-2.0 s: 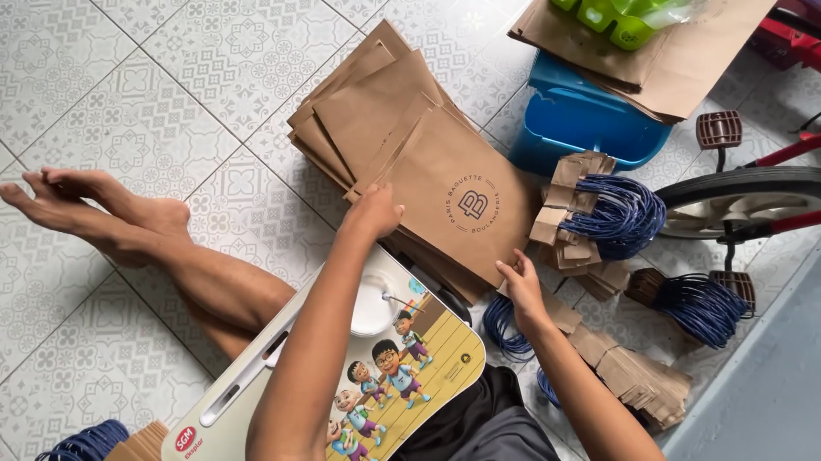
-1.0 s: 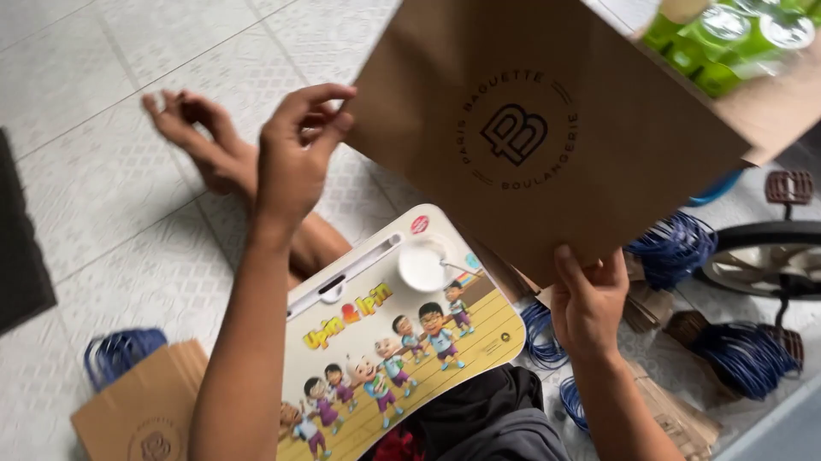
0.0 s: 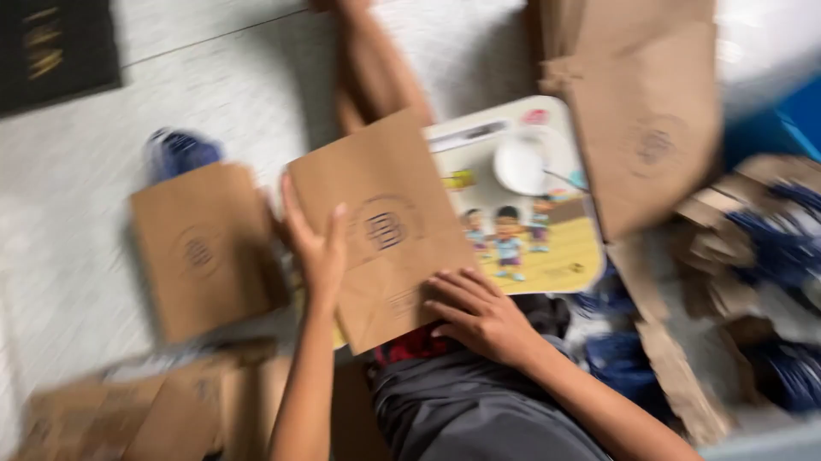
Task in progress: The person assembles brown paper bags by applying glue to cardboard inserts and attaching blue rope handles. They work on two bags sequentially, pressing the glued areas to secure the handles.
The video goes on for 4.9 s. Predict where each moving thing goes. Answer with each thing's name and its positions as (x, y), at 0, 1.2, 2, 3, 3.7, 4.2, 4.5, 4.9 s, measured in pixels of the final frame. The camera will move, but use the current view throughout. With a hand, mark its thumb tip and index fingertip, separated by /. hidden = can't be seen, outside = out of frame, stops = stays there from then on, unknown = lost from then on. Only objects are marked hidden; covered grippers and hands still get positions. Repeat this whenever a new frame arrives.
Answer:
blue rope handle with cardboard strip: hidden (642, 246) (520, 269) (420, 203) (425, 202) (425, 204) (420, 217) (443, 240)
thin glue brush: (564, 181) (564, 181) (564, 181) (539, 146) (536, 134) (544, 148) (559, 172) (522, 245)
left hand: (339, 208)/(286, 179) (716, 273)/(725, 271) (493, 313)/(485, 294) (397, 243)/(391, 208) (395, 245)/(394, 211) (393, 245)/(390, 208) (389, 239)/(390, 220) (408, 255)/(407, 243)
right hand: (429, 328)/(425, 300) (633, 271)/(652, 253) (513, 285)/(511, 268) (552, 145)/(551, 145) (552, 129)/(559, 132) (562, 146)/(571, 155) (588, 177)/(587, 189) (540, 243)/(539, 248)

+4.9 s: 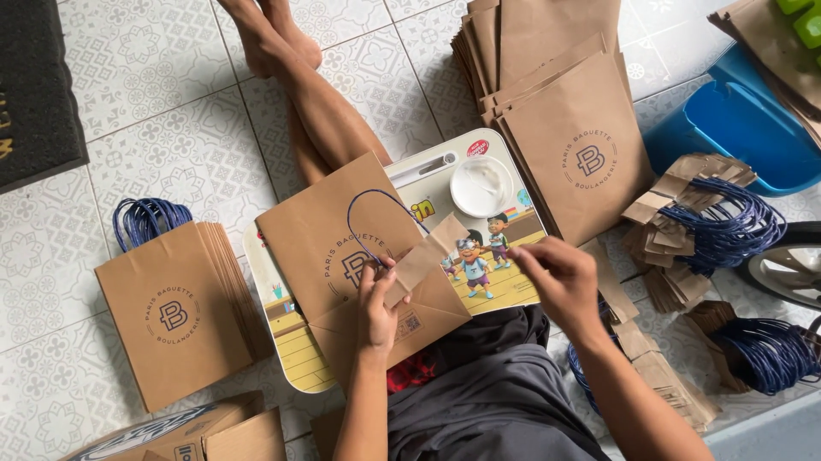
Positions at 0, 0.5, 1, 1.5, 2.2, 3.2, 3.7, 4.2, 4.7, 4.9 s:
blue rope handle with cardboard strip: (422, 256) (421, 253) (413, 257) (409, 257) (402, 259) stops
thin glue brush: (494, 255) (448, 268) (444, 274) (425, 287) (456, 254) (454, 251) (440, 271) (438, 264) (456, 238) (410, 301)
left hand: (390, 272)/(389, 262) (386, 267)/(391, 262) (382, 272)/(381, 261) (377, 267)/(380, 260) (356, 262)/(376, 263) (346, 266)/(373, 263) (338, 265)/(367, 262) stops
right hand: (508, 250)/(507, 255) (467, 270)/(463, 273) (454, 283)/(452, 281) (439, 297)/(439, 296) (462, 264)/(465, 270) (458, 262)/(461, 273) (451, 275)/(456, 286) (449, 273)/(451, 286) (460, 249)/(466, 262) (416, 306)/(421, 316)

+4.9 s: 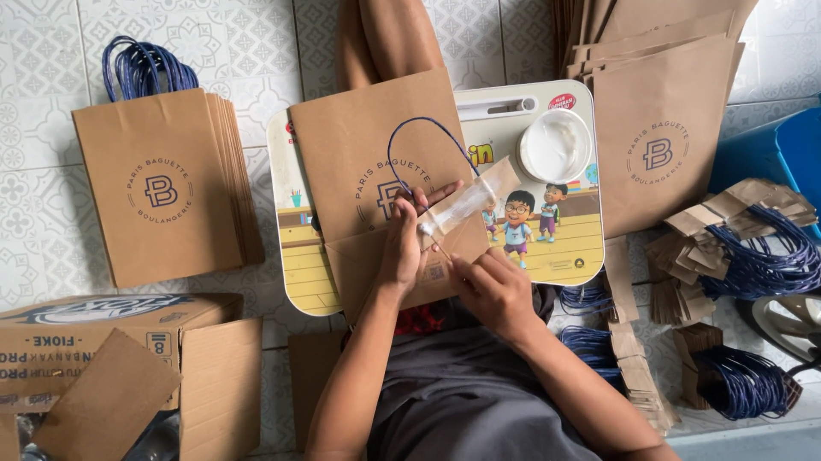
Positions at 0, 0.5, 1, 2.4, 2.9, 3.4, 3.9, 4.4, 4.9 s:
blue rope handle with cardboard strip: (464, 201) (460, 202) (462, 201) (460, 195) (444, 142) (464, 117) (457, 163) (455, 188) (446, 199)
thin glue brush: (443, 252) (482, 218) (463, 244) (474, 172) (471, 183) (469, 194) (466, 203) (499, 193) (575, 156)
left hand: (394, 195)/(422, 202) (392, 199)/(421, 201) (385, 193)/(417, 199) (387, 180)/(423, 189) (436, 185)/(450, 190) (432, 185)/(386, 141) (369, 145)/(417, 156) (364, 174)/(411, 183) (348, 199)/(395, 204)
right hand: (454, 259)/(457, 272) (495, 234)/(495, 242) (484, 259)/(487, 270) (486, 184)/(493, 197) outside outside (481, 216)/(482, 221) (513, 214)/(516, 222) (588, 176)/(603, 161)

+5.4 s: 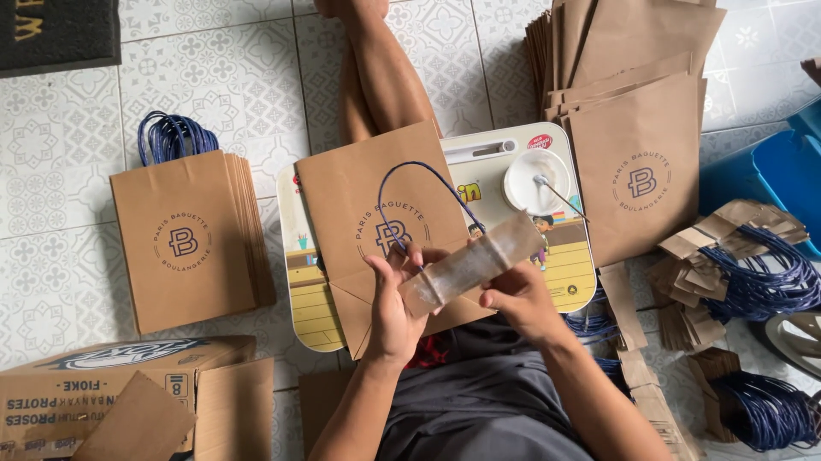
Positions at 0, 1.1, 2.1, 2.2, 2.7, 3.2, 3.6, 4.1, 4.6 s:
brown paper bag with logo: (391, 238) (411, 257) (424, 278) (423, 275) (423, 273) (425, 279) stops
blue rope handle with cardboard strip: (470, 262) (567, 182) (469, 76) (462, 76) (391, 123) (395, 149) (395, 162) (386, 164) (385, 164)
left hand: (361, 255)/(414, 260) (375, 178)/(371, 157) (374, 170)/(371, 163) (363, 170)/(371, 169) (357, 183)/(372, 180) (355, 200)/(370, 180) (355, 196)/(368, 183) (327, 208)/(356, 188) (335, 206)/(354, 185)
right hand: (473, 295)/(475, 250) (538, 214)/(551, 175) (444, 120)/(453, 89) (439, 120)/(450, 84) (391, 151)/(386, 113) (394, 164)/(391, 136) (402, 172)/(393, 149) (391, 173)/(384, 155) (404, 136)/(398, 116)

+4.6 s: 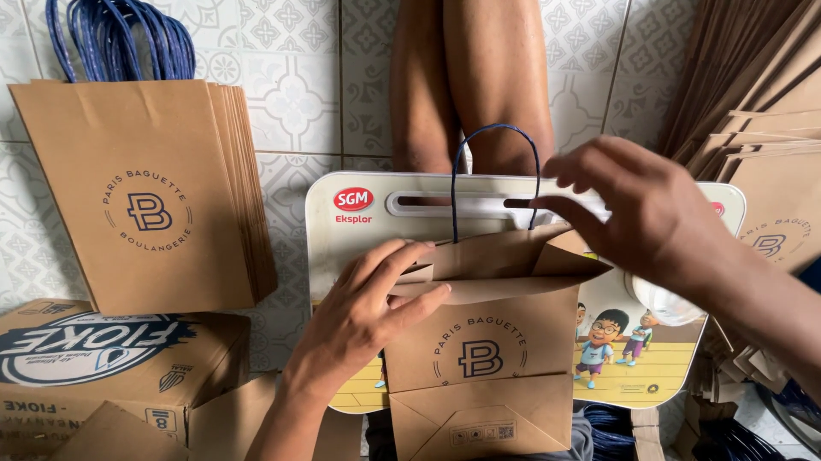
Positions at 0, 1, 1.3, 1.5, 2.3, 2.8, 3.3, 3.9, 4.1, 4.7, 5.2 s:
brown paper bag with logo: (480, 356) (468, 309) (466, 304) (466, 304) (470, 309) (472, 309) (472, 307) (469, 301) (470, 301) (471, 298) (473, 305)
blue rope handle with cardboard strip: (494, 250) (475, 237) (473, 235) (473, 235) (476, 236) (478, 239) (478, 239) (477, 236) (478, 235) (480, 237) (477, 225)
left hand: (401, 289)/(444, 285) (412, 265)/(438, 266) (425, 263)/(433, 266) (431, 266)/(435, 265) (427, 269)/(436, 261) (433, 274)/(440, 270) (445, 276)/(451, 263) (448, 276)/(450, 266) (445, 276)/(453, 268) (443, 272)/(454, 266) (450, 277)/(454, 267)
right hand: (536, 214)/(541, 183) (522, 213)/(524, 211) (517, 213)/(524, 206) (516, 212)/(522, 207) (511, 211)/(528, 202) (530, 236)/(515, 193) (535, 230)/(516, 195) (521, 216)/(514, 197) (520, 210)/(514, 195) (522, 208)/(516, 195) (531, 238)/(524, 176)

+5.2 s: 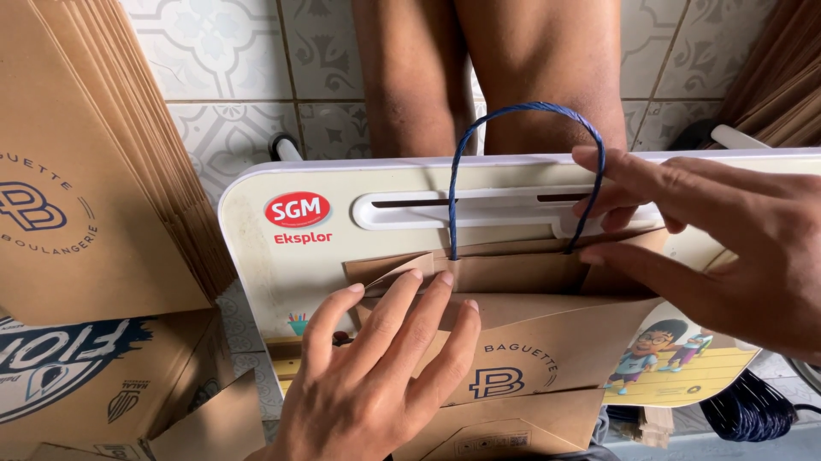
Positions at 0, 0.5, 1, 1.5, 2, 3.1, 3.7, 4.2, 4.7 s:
brown paper bag with logo: (498, 379) (494, 375) (496, 376) (499, 383) (517, 433) (533, 437) (512, 411) (520, 424) (520, 431)
blue rope handle with cardboard strip: (511, 264) (509, 261) (510, 261) (511, 262) (519, 277) (540, 201) stops
left hand: (459, 332)/(465, 312) (462, 328)/(469, 307) (468, 320)/(466, 304) (450, 312)/(471, 296) (422, 330)/(490, 325) (423, 353)/(502, 314) (480, 350)/(509, 285) (490, 361)/(453, 287) (507, 346)/(498, 285)
right hand: (587, 250)/(588, 151) (592, 229)/(583, 144) (593, 232)/(581, 146) (600, 233)/(576, 149) (607, 237)/(585, 148) (521, 362)/(550, 329) (472, 374)/(492, 289) (502, 372)/(585, 276) (503, 376)/(592, 267)

